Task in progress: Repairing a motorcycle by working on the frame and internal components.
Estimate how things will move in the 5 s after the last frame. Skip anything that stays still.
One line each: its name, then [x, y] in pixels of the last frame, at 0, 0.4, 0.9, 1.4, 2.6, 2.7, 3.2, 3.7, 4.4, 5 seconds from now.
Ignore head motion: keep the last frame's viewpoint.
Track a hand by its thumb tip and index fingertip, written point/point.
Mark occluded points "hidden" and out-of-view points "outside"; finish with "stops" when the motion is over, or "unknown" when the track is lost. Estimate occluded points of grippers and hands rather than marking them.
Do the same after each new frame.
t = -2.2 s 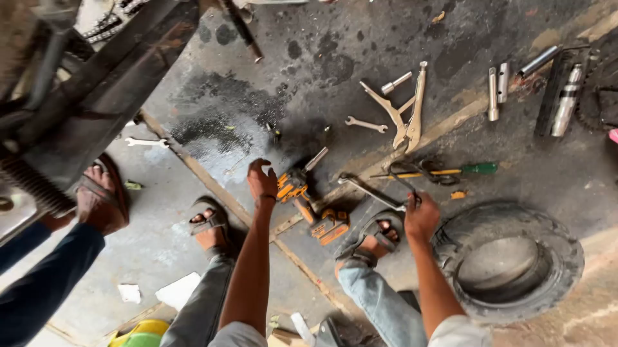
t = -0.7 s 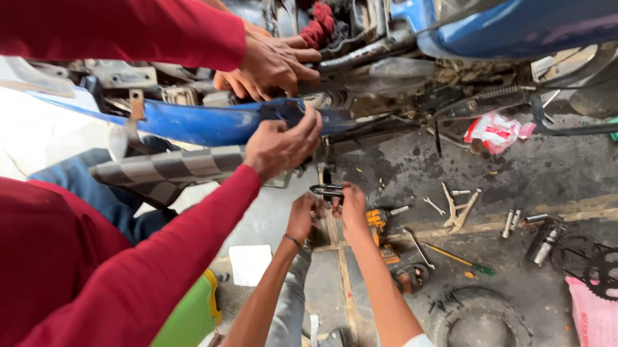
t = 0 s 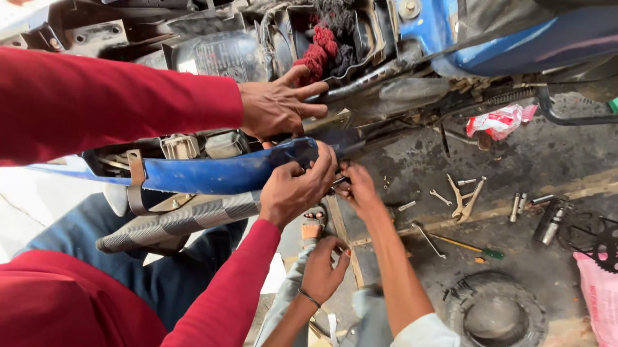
black metal loop handle: [337, 180] [329, 181] [318, 183] [305, 185] [294, 148] [294, 147] [291, 146] [298, 147] [311, 166] [319, 189]
left hand: [288, 165]/[320, 144] [286, 154]/[310, 136] [283, 162]/[306, 150] [284, 156]/[305, 145] [282, 150]/[303, 139] [282, 151]/[297, 142] [278, 149]/[299, 137] [283, 154]/[294, 143] [297, 173]/[320, 157] [286, 174]/[297, 157]
right hand: [346, 166]/[341, 167] [338, 170]/[336, 167] [342, 174]/[333, 173] [340, 167]/[329, 169] [307, 150]/[303, 139] [305, 146]/[302, 141] [299, 141]/[294, 131] [312, 145]/[311, 142] [304, 147]/[311, 143] [326, 187]/[327, 174]

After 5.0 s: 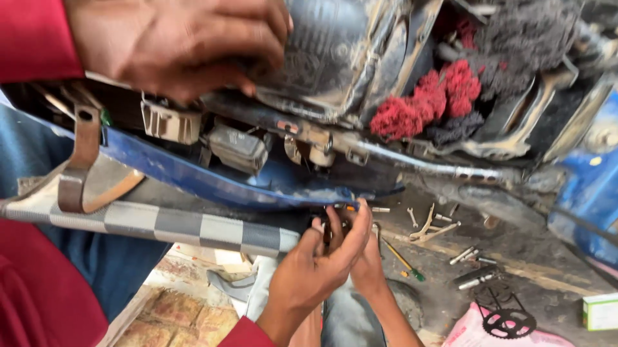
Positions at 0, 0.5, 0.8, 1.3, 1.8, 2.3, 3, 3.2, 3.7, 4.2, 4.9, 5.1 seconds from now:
black metal loop handle: [328, 227] [326, 216] [325, 211] [324, 201] [311, 199] [297, 196] [289, 202] [288, 202] [293, 203] [286, 206] [283, 237] [288, 240]
grey checkered side bag: [154, 222] [154, 222] [126, 219] [128, 240] [108, 257] [110, 203] [141, 241] [138, 242] [142, 228] [161, 175] hidden hidden
left hand: [308, 227]/[330, 203] [314, 224]/[353, 189] [314, 218]/[354, 179] [330, 250]/[360, 200] [301, 236]/[342, 237] [270, 226]/[261, 230] [287, 267]/[268, 244] [290, 266]/[267, 241] [217, 219]/[227, 188] [169, 126]/[200, 96] [153, 118]/[178, 100] [151, 112]/[177, 104]
right hand: [340, 235]/[343, 206] [348, 198]/[333, 192] [344, 196]/[329, 190] [344, 198]/[330, 185] [341, 190]/[332, 185] [333, 203]/[328, 188] [316, 202]/[316, 187] [316, 202]/[316, 189] [318, 201]/[318, 191] [315, 207]/[315, 196] [313, 241]/[302, 233] [310, 252]/[315, 236]

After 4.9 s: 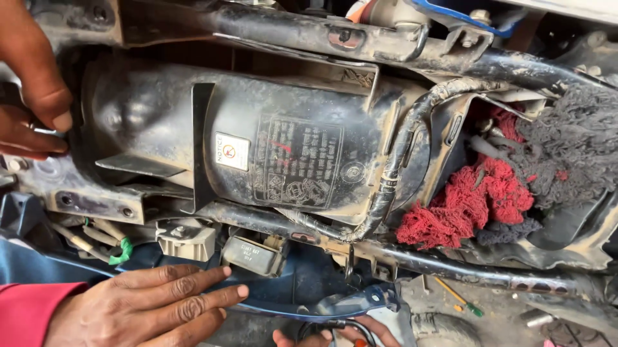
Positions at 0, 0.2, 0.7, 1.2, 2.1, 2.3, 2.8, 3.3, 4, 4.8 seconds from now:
black metal loop handle: [335, 334] [340, 332] [339, 330] [337, 327] hidden hidden [355, 282] [355, 282] [355, 282] hidden
left hand: [194, 330]/[215, 306] [191, 317]/[214, 304] [195, 314]/[221, 297] outside/[219, 314] outside outside outside/[333, 339] [308, 316]/[303, 309] [275, 252]/[272, 246] [246, 117]/[236, 107]
right hand: [367, 329]/[352, 318] [365, 338]/[366, 314] [374, 331]/[374, 317] [369, 322]/[365, 302] outside/[417, 345] outside [351, 307]/[347, 303] [363, 305]/[359, 303] [347, 293]/[344, 290] [351, 272]/[352, 270]

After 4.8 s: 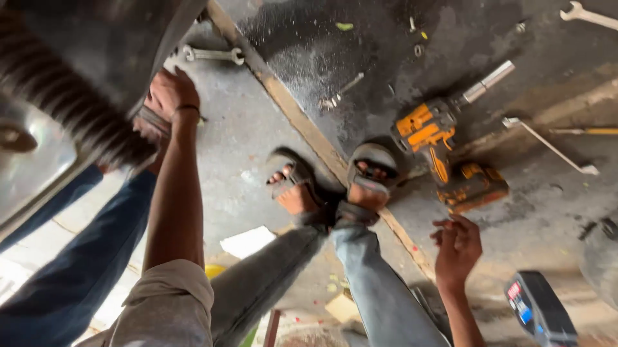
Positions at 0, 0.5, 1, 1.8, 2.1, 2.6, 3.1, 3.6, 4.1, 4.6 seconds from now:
left hand: [184, 72]/[166, 68] [152, 63]/[145, 62] [286, 152]/[287, 148] [351, 193]/[349, 189] [445, 281]/[449, 271] unknown
right hand: [450, 226]/[452, 220] [443, 227]/[447, 218] [420, 197]/[448, 183] [454, 140]/[459, 140] [519, 290]/[495, 279] unknown

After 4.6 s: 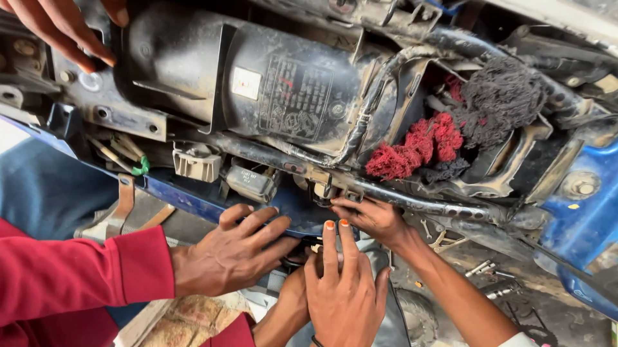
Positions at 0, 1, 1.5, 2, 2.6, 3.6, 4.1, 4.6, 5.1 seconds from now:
blue motorcycle side panel: [227, 214] [242, 221] [227, 215] [221, 214] [224, 213] [220, 211] [236, 213] stops
left hand: [271, 267]/[292, 242] [261, 247]/[264, 220] [270, 277]/[281, 214] [279, 265]/[300, 220] [282, 265]/[300, 219] [277, 257]/[296, 214] [380, 290]/[357, 264] [380, 261]/[349, 250] [380, 260]/[346, 244]
right hand: [337, 211]/[336, 201] [336, 210]/[331, 208] [305, 264]/[328, 216] [323, 209]/[317, 207] [320, 206]/[319, 201] [340, 209]/[333, 210] [322, 204]/[324, 184] [326, 208]/[324, 194] [322, 207]/[320, 196]

